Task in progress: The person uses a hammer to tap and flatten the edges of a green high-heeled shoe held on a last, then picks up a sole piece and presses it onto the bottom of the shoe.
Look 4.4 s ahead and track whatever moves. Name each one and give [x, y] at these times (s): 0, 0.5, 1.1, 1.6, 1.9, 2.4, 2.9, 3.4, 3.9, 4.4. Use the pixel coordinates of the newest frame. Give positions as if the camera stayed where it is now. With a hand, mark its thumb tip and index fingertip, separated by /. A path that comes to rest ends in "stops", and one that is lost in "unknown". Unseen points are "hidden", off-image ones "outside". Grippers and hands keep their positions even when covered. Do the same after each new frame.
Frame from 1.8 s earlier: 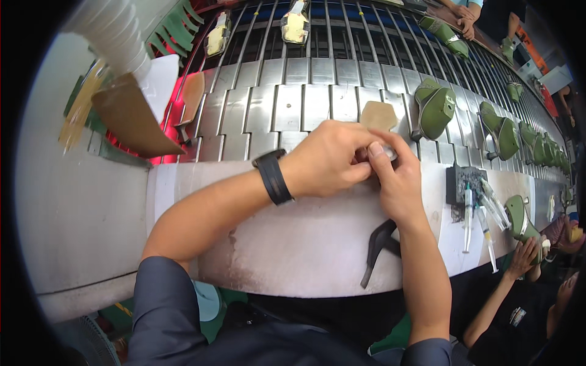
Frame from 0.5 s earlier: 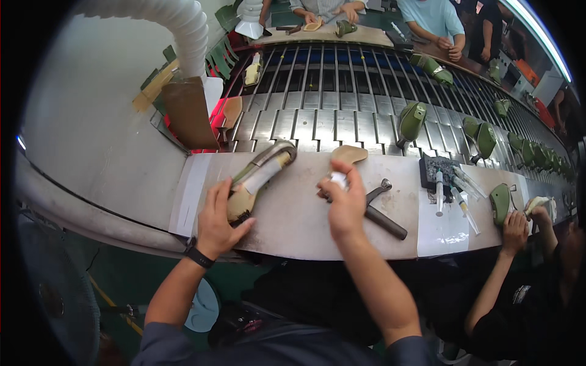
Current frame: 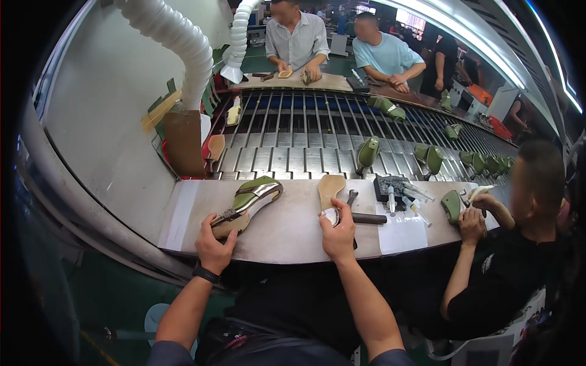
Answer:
silver-strapped shoe on green last: [247, 203] [243, 205] [228, 205] [250, 224] [253, 225] [257, 226] [259, 227] [265, 228] [253, 213] [243, 207]
tan sole with silver heel: [330, 197] [319, 192] [315, 199] stops
left hand: [233, 228]/[214, 212] [229, 232]/[217, 217] [225, 242]/[217, 230] [257, 276]/[257, 267] [264, 270]/[262, 256] [265, 271]/[268, 256] [261, 268]/[267, 255] [262, 271]/[268, 258] [252, 242]/[252, 221] [254, 234]/[248, 211]
right hand: [324, 213]/[334, 198] [314, 228]/[318, 211] [296, 237]/[297, 221] [282, 269]/[282, 255] [286, 269]/[283, 259] [285, 268]/[282, 264] [285, 268]/[282, 263] [287, 269]/[288, 265] [281, 250]/[284, 244] [276, 232]/[275, 215]

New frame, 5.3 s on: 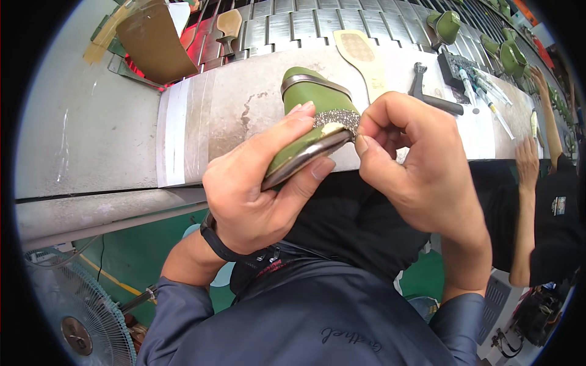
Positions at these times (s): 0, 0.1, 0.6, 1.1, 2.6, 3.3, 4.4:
silver-strapped shoe on green last: [313, 121] [311, 121] [306, 119] [294, 115] [310, 119] [308, 128] [334, 54]
left hand: [322, 161]/[309, 115] [322, 156]/[307, 109] [319, 153]/[303, 106] [303, 140]/[283, 95] [315, 149]/[296, 91] [298, 182]/[296, 132] [360, 9]/outside
right hand: [363, 146]/[369, 143] [362, 140]/[370, 132] [362, 124]/[367, 112] [389, 161]/[393, 157] [335, 139]/[348, 130] [327, 165]/[346, 163] [375, 28]/[372, 19]

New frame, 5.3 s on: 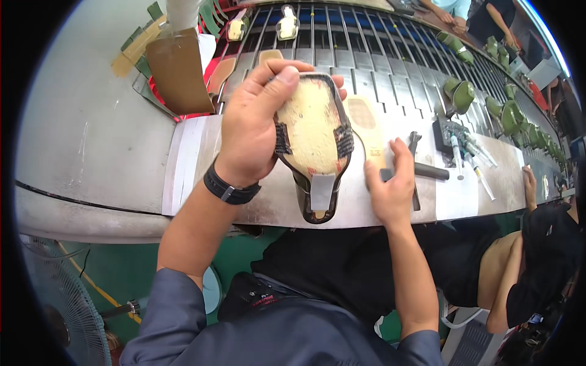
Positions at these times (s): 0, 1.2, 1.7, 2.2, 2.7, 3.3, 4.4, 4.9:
silver-strapped shoe on green last: [314, 142] [304, 177] [298, 176] [297, 174] [328, 157] [324, 163] [290, 195] [271, 185]
tan sole with silver heel: [371, 142] [341, 219] [338, 216] [336, 218] [345, 219] [375, 173] [277, 233] [250, 221]
left hand: [288, 64]/[314, 64] [334, 211]/[366, 133] [334, 217]/[358, 137] [332, 186]/[358, 141] [327, 161]/[369, 145] [331, 73]/[381, 79] [255, 179]/[242, 169] [254, 191]/[233, 158]
right hand: [371, 161]/[380, 153] [351, 223]/[325, 218] [348, 222]/[323, 218] [347, 222]/[322, 220] [357, 220]/[329, 218] [394, 144]/[366, 145] [280, 248]/[285, 239] [273, 228]/[287, 235]

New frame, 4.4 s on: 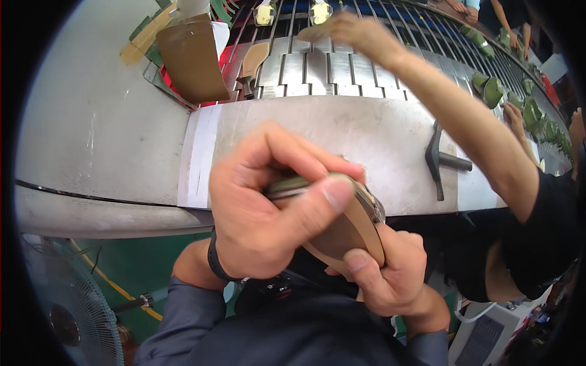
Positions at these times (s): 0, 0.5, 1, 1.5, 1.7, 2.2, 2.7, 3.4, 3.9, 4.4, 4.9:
silver-strapped shoe on green last: [364, 197] [337, 184] [357, 162] [347, 171] [320, 186] [307, 179] [305, 181] [339, 172] [345, 173] stops
tan sole with silver heel: [346, 236] [312, 223] [360, 202] [386, 192] [341, 193] [323, 184] [322, 186] [362, 169] [366, 172] [366, 171] [347, 193]
left hand: [341, 183]/[320, 169] [320, 191]/[297, 154] [324, 175]/[320, 174] [373, 118]/[382, 102] [349, 137]/[356, 122] [298, 97]/[344, 135] [299, 102]/[345, 134] [362, 90]/[368, 99] [360, 81]/[372, 102] [338, 89]/[344, 99] [327, 200]/[321, 174]
right hand: [343, 250]/[346, 240] [335, 230]/[349, 236] [395, 203]/[401, 195] [425, 179]/[433, 136] [370, 189]/[365, 147] [351, 178]/[337, 152] [351, 172]/[334, 146] [356, 128]/[355, 132] [351, 133]/[357, 128] [339, 136]/[350, 129] [363, 188]/[371, 178]

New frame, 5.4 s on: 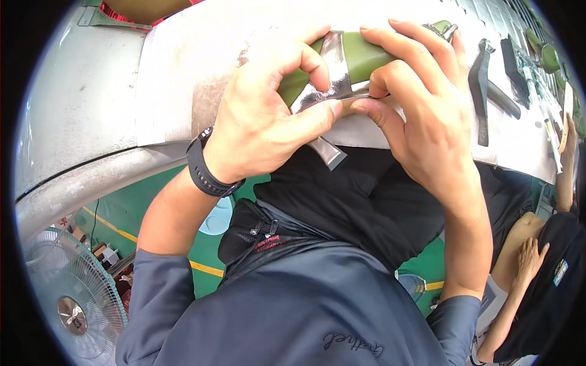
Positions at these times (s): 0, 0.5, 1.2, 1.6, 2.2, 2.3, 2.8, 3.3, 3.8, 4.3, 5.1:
silver-strapped shoe on green last: [353, 64] [356, 58] [393, 63] [413, 64] [414, 61] [412, 61] [399, 68] [372, 72] [384, 70] outside [365, 93]
tan sole with silver heel: [348, 108] [358, 94] [396, 97] [405, 88] [404, 88] [401, 87] [388, 97] [381, 104] [389, 104] outside [432, 248]
black cobbler's hammer: [486, 89] [486, 89] [506, 136] [505, 115] [518, 66] [513, 59] [460, 159] [449, 166] [405, 182] [535, 181] hidden
left hand: [331, 105]/[315, 86] [337, 102]/[328, 80] [416, 38]/[429, 15] [412, 47]/[437, 25] [404, 58]/[432, 26] [408, 53]/[432, 19] [409, 44]/[422, 16] [397, 53]/[393, 37] [406, 54]/[394, 40] unknown
right hand: [369, 99]/[389, 88] [385, 84]/[392, 52] [481, 99]/[483, 84] [484, 94]/[484, 66] [484, 29]/[476, 22] [490, 23]/[477, 20] [419, 126]/[439, 93] [412, 132]/[435, 101] [367, 153]/[377, 114] [535, 148]/[533, 113] unknown

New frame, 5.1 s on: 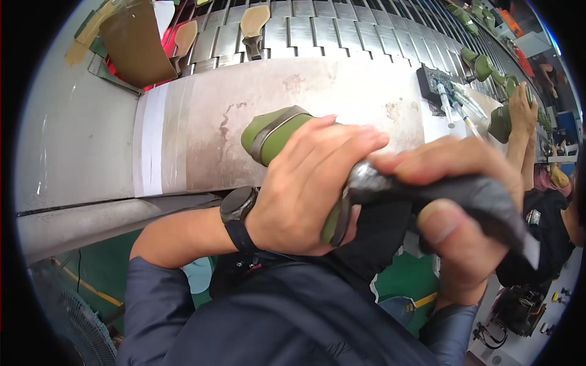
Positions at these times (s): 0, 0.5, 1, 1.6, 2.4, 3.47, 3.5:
silver-strapped shoe on green last: [293, 146] [279, 136] [278, 132] [275, 132] [290, 145] hidden hidden
tan sole with silver heel: [348, 215] [306, 138] [304, 127] [306, 130] [322, 141] hidden hidden
black cobbler's hammer: [449, 197] [359, 194] [361, 156] [351, 210] [331, 81] [404, 200] [396, 192]
left hand: [357, 199]/[378, 142] [316, 185]/[294, 145] [307, 176]/[294, 151] [298, 174]/[293, 151] [313, 205]/[308, 175] unknown
right hand: [424, 214]/[407, 166] [355, 183]/[341, 169] [342, 163]/[334, 146] [325, 219]/[328, 188] [318, 83]/[314, 88] [400, 221]/[409, 172] [371, 213]/[380, 171]

